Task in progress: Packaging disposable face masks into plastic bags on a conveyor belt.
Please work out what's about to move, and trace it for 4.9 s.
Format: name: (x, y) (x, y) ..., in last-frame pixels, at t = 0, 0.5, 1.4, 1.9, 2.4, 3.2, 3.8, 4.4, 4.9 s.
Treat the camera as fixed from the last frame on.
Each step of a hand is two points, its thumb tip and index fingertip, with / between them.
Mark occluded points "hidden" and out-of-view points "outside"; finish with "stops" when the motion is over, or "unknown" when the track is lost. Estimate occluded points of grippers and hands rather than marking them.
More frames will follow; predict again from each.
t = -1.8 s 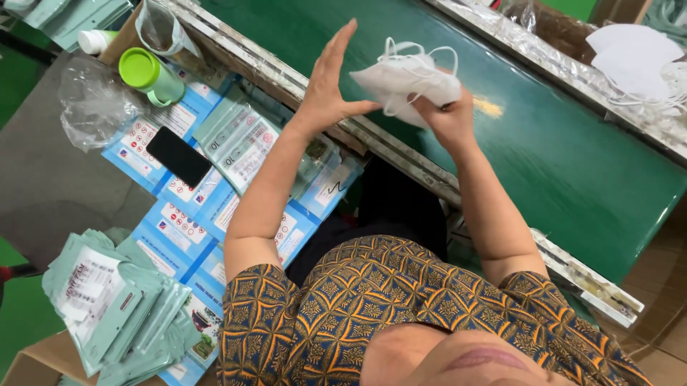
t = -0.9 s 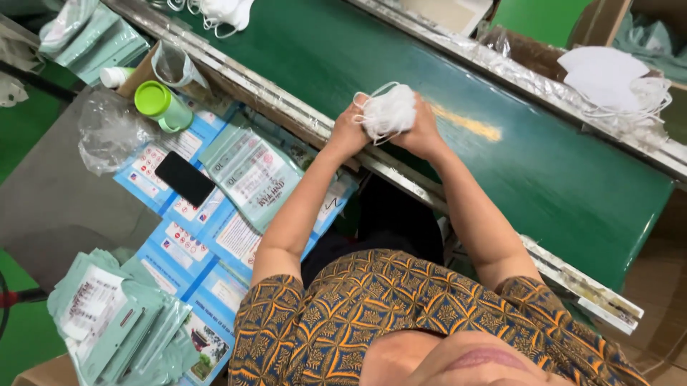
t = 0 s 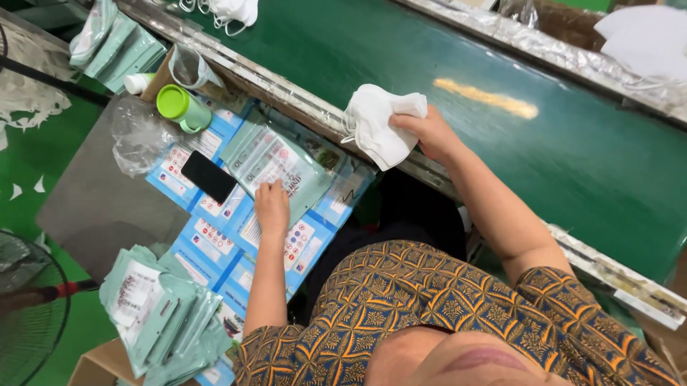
stack of white face masks: (382, 123) (378, 129) (375, 125) (374, 130) (392, 134) (348, 209) (395, 140) (408, 139) (398, 171)
green printed plastic mask bag: (279, 168) (280, 166) (282, 163) (282, 168) (291, 174) (322, 138) (356, 131) (360, 124) (383, 168)
left hand: (284, 191)/(280, 177) (290, 196)/(288, 188) (300, 198)/(298, 191) (304, 203)/(301, 191) (315, 206)/(313, 190) (339, 169)/(335, 156) (393, 188)/(388, 180) (384, 193)/(382, 186) (415, 225)/(419, 210)
right hand: (394, 120)/(390, 109) (388, 127)/(385, 117) (385, 123)/(383, 114) (384, 129)/(382, 119) (397, 131)/(394, 118) (368, 202)/(357, 180) (410, 154)/(412, 143) (425, 160)/(417, 144) (407, 176)/(395, 157)

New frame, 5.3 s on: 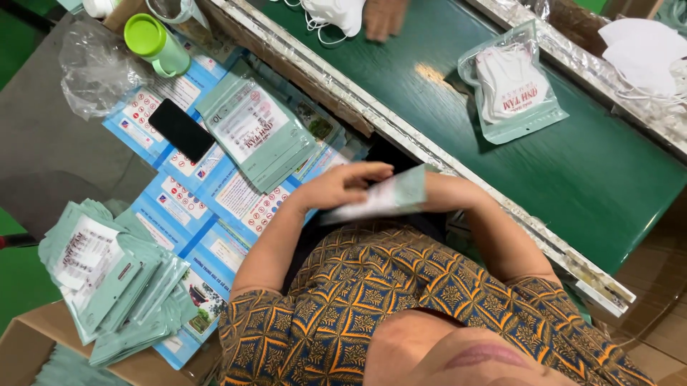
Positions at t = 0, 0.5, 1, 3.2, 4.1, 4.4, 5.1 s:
stack of white face masks: (374, 199) (380, 179) (374, 184) hidden hidden hidden hidden
green printed plastic mask bag: (378, 197) (380, 171) (374, 178) hidden hidden hidden hidden
stack of white face masks: hidden hidden hidden (452, 88) (461, 119) (435, 139) (385, 168)
green printed plastic mask bag: (255, 131) (255, 131) (255, 131) (255, 131) (255, 131) (255, 131) (272, 132)
left hand: (375, 188)/(387, 166) (377, 175)/(379, 163) (373, 167)/(372, 156) unknown
right hand: (409, 208)/(395, 201) (391, 172)/(392, 166) (386, 165)/(384, 153) (443, 115)/(466, 72) (451, 127)/(460, 111) (436, 151)/(437, 115) (393, 175)/(392, 157)

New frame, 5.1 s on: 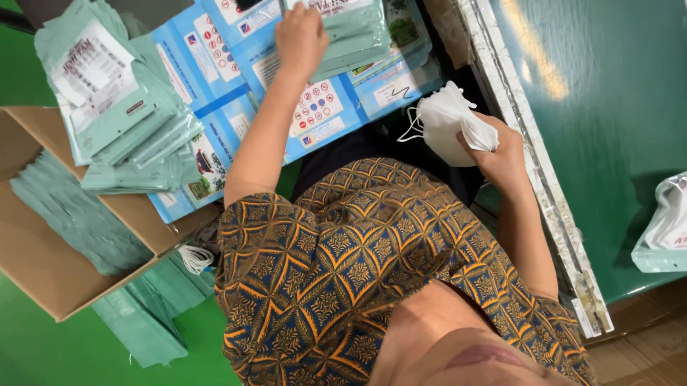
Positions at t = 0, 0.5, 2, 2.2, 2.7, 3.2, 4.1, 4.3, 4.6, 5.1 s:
stack of white face masks: (453, 124) (468, 53) (558, 59) (556, 60) (538, 64) (540, 74) (454, 81) (431, 106) (419, 139) (422, 141)
green printed plastic mask bag: (341, 21) (441, 2) (556, 36) (580, 30) (548, 32) (574, 32) (496, 84) (466, 123) (466, 149) (466, 147)
left hand: (320, 29)/(318, 26) (434, 60)/(433, 39) (473, 108)/(463, 102) (474, 110)/(468, 81) (468, 85)/(466, 77) (480, 146)/(474, 136) (447, 154)/(457, 143) (424, 121)/(435, 105) (406, 139)/(440, 111) (420, 152)/(438, 123)
right hand: (459, 136)/(467, 116) (469, 86)/(479, 72) (550, 83)/(560, 71) (548, 81)/(568, 75) (527, 87)/(555, 72) (539, 99)/(552, 83) (458, 105)/(473, 77) (443, 131)/(461, 123) (441, 159)/(446, 153) (428, 145)/(432, 140)

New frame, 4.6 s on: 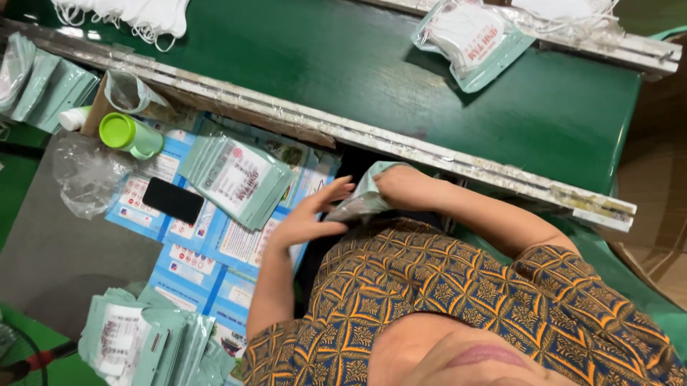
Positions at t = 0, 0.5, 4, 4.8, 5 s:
stack of white face masks: hidden hidden (350, 49) (352, 56) (334, 88)
left hand: (336, 216)/(344, 179) (359, 212)/(353, 185) (346, 84)/(325, 46) (353, 81)/(341, 61) (326, 111)/(321, 98)
right hand: (386, 200)/(386, 193) (362, 202)/(362, 197) (343, 72)/(340, 35) (346, 74)/(342, 62) (333, 92)/(332, 54)

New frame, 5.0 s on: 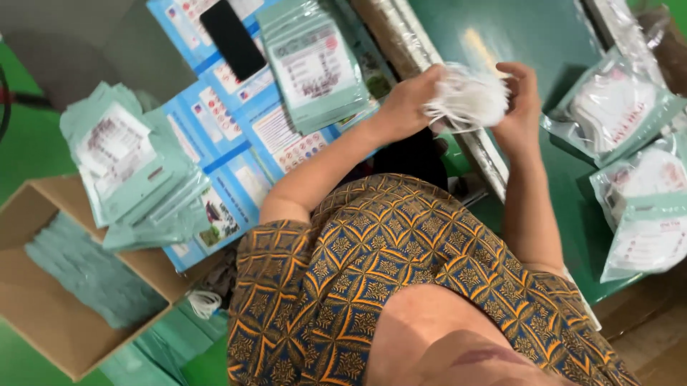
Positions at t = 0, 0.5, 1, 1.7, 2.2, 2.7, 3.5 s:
stack of white face masks: (469, 99) (394, 116) (374, 156) (353, 148) (346, 85) (396, 63) (363, 142)
green printed plastic mask bag: (316, 73) (316, 73) (316, 61) (319, 69) (308, 63) (366, 34) (369, 142)
left hand: (440, 112)/(446, 95) (329, 130)/(328, 123) (317, 104)/(318, 96) (334, 97)/(336, 74) (342, 108)/(351, 95) (357, 108)/(351, 114) (371, 156)/(380, 120)
right hand: (467, 104)/(501, 65) (399, 119)/(399, 111) (380, 155)/(380, 149) (369, 144)/(363, 133) (385, 115)/(379, 84) (412, 92)/(417, 85) (371, 148)/(364, 131)

